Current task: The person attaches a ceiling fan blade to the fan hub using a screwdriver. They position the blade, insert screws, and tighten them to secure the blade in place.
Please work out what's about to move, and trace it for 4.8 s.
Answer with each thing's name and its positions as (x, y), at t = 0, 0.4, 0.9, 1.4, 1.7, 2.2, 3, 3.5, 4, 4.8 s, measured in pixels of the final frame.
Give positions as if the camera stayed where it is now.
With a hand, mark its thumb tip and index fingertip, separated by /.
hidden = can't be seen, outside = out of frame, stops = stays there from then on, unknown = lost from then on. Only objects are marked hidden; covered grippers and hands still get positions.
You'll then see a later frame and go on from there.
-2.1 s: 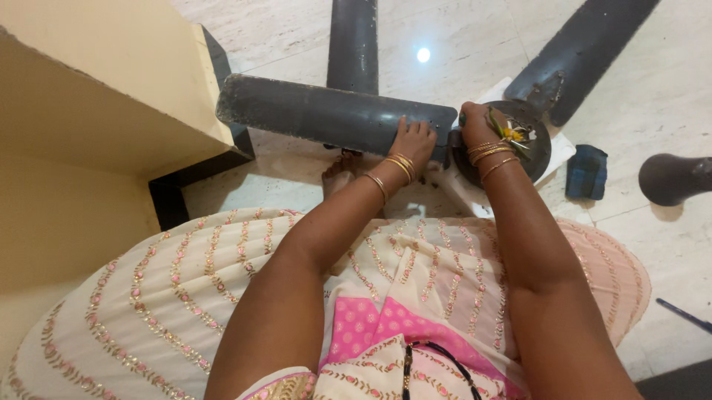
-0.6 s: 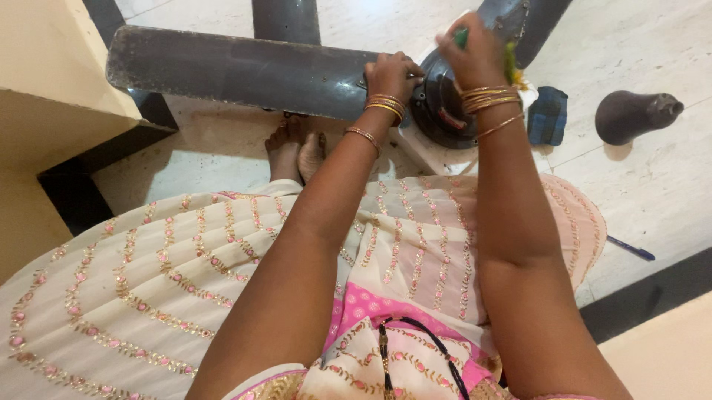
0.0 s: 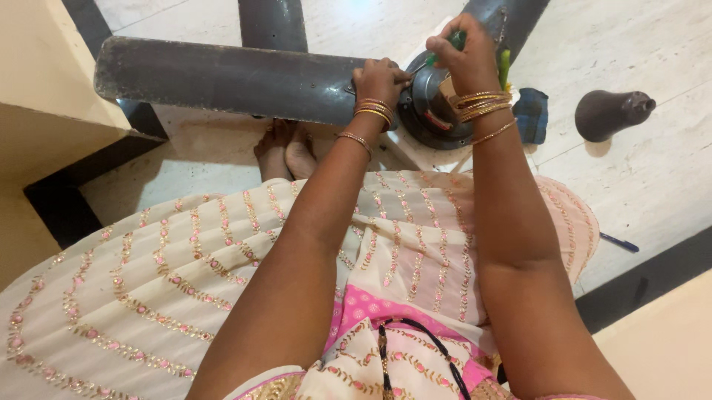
green-handled screwdriver: (439, 53) (439, 57) (438, 63) (438, 64) (438, 64) (440, 62) (429, 61) stops
right hand: (430, 38)/(445, 36) (431, 44)/(444, 42) (433, 60)/(442, 51) (434, 68)/(439, 56) (436, 67)/(442, 54) (433, 67)/(445, 50) (425, 62)/(429, 46) (424, 56)/(428, 38) (422, 55)/(426, 35) (416, 51)/(430, 38)

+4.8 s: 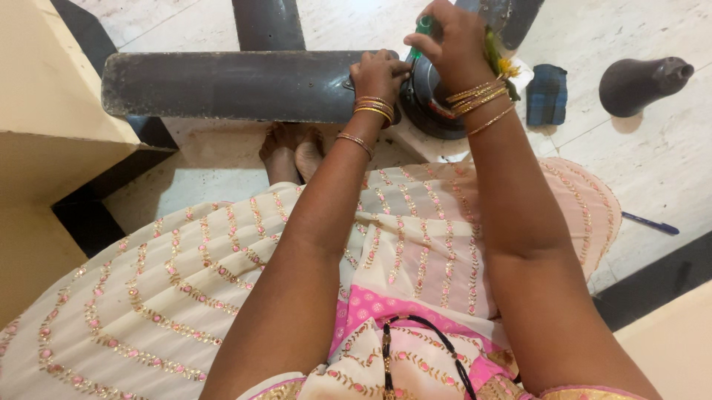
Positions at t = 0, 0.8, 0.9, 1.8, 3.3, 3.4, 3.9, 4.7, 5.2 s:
green-handled screwdriver: (418, 43) (435, 30) (432, 32) (425, 46) stops
right hand: (409, 36)/(422, 20) (433, 11)/(439, 6) (434, 17)/(437, 8) (423, 41)/(427, 28) (412, 35)/(425, 20) (414, 38)/(418, 16) (419, 35)/(420, 14) (421, 32)/(426, 13) (407, 32)/(417, 19)

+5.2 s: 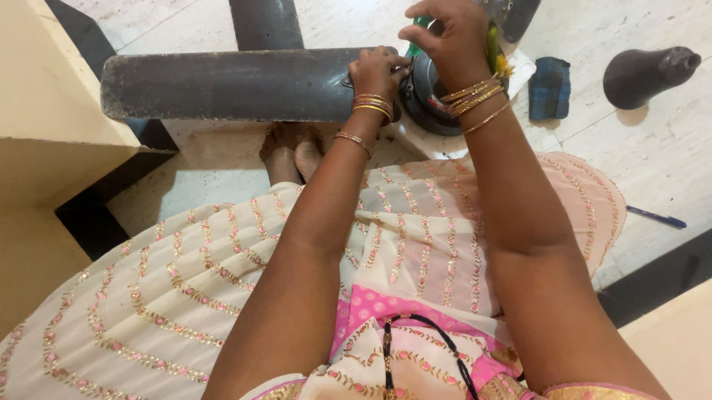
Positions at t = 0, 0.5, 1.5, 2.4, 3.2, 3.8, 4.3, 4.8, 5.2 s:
dark grey ceiling fan blade: (249, 86) (252, 87) (252, 87) (252, 87) (252, 87) (260, 80) (248, 70) (247, 64) (236, 54)
green-handled screwdriver: (416, 42) (423, 26) (421, 29) (423, 32) (478, 16) (426, 35) (415, 49) hidden hidden
left hand: (406, 74)/(407, 64) (427, 41)/(415, 30) (423, 49)/(416, 34) (421, 50)/(419, 35) (403, 59)/(394, 41) (236, 73)/(204, 114) (252, 65)/(252, 71) (244, 57)/(239, 59) (245, 54)/(239, 53)
right hand: (402, 29)/(412, 15) (407, 26)/(419, 13) (412, 41)/(419, 15) (410, 47)/(416, 17) outside (413, 41)/(414, 35) (410, 55)/(405, 52) (400, 50)/(399, 45) (409, 70)/(401, 64)

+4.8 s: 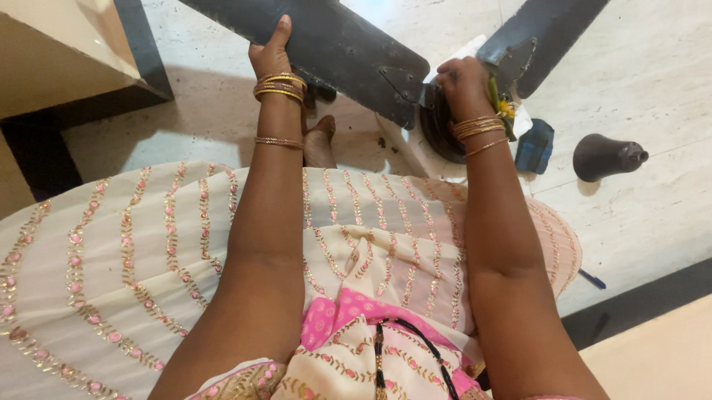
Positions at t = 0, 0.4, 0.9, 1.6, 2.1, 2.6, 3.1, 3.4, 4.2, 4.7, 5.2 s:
dark grey ceiling fan blade: (295, 29) (290, 14) (280, 11) (294, 24) (284, 28) (281, 31) (287, 32) (285, 33) (286, 36) (285, 36) (288, 41)
left hand: (285, 17)/(274, 15) (290, 15)/(279, 9) (289, 18)/(278, 14) (297, 32)/(288, 26) (295, 37)/(287, 32) (296, 40)/(291, 39) (297, 43)/(295, 40) (295, 47)/(290, 42) (295, 42)/(290, 39) (295, 43)/(290, 42) (295, 50)/(291, 50)
right hand: (439, 77)/(439, 72) (434, 97)/(429, 88) (442, 84)/(440, 78) (455, 102)/(456, 101) (444, 100)/(444, 95) (439, 100)/(438, 99) (429, 102)/(431, 99) (436, 97)/(433, 104) (441, 97)/(438, 93) (443, 101)/(438, 100) (439, 96)/(432, 102)

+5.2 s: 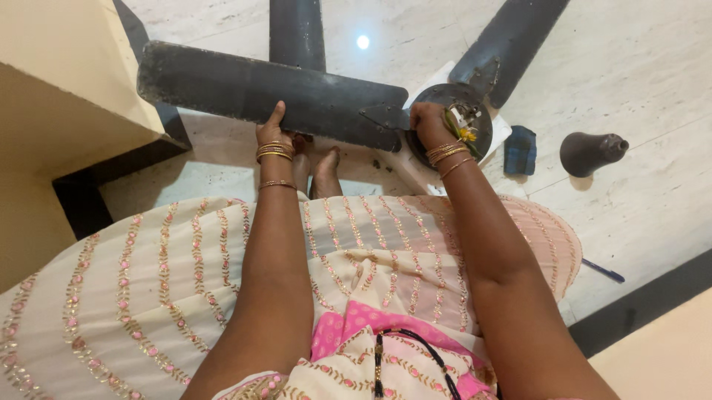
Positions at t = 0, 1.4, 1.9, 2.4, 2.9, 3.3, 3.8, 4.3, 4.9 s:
green-handled screwdriver: hidden hidden (458, 98) (466, 114) (444, 118) (438, 115) stops
left hand: (282, 101)/(281, 102) (409, 126)/(411, 123) (414, 130)/(412, 125) (410, 130)/(409, 125) (414, 133)/(411, 127) stops
right hand: (419, 118)/(413, 124) (418, 120)/(417, 119) (451, 98)/(457, 91) (489, 107)/(496, 105) (446, 114)/(456, 97) (439, 114)/(445, 102) (434, 114)/(443, 103) (430, 116)/(442, 107) (434, 114)/(437, 93)

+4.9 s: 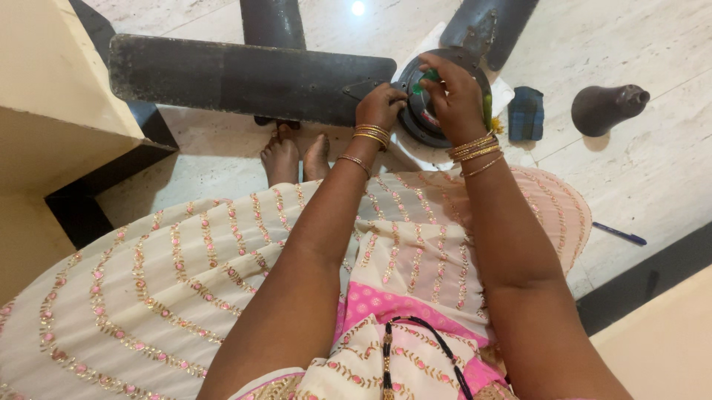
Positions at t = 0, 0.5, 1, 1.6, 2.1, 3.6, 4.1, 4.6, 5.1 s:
left hand: (405, 104)/(404, 97) (405, 105)/(404, 98) (404, 105)/(403, 97) (403, 105)/(403, 97) (403, 106)/(403, 98) (400, 107)/(402, 100) (399, 106)/(401, 100) (399, 107)/(400, 99) (415, 99)/(412, 75)
right hand: (421, 79)/(421, 55) (413, 80)/(417, 67) (419, 81)/(418, 61) (415, 73)/(420, 61) (418, 75)/(422, 56) (419, 73)/(429, 73) (416, 80)/(421, 67) (417, 77)/(424, 72) (424, 73)/(427, 64)

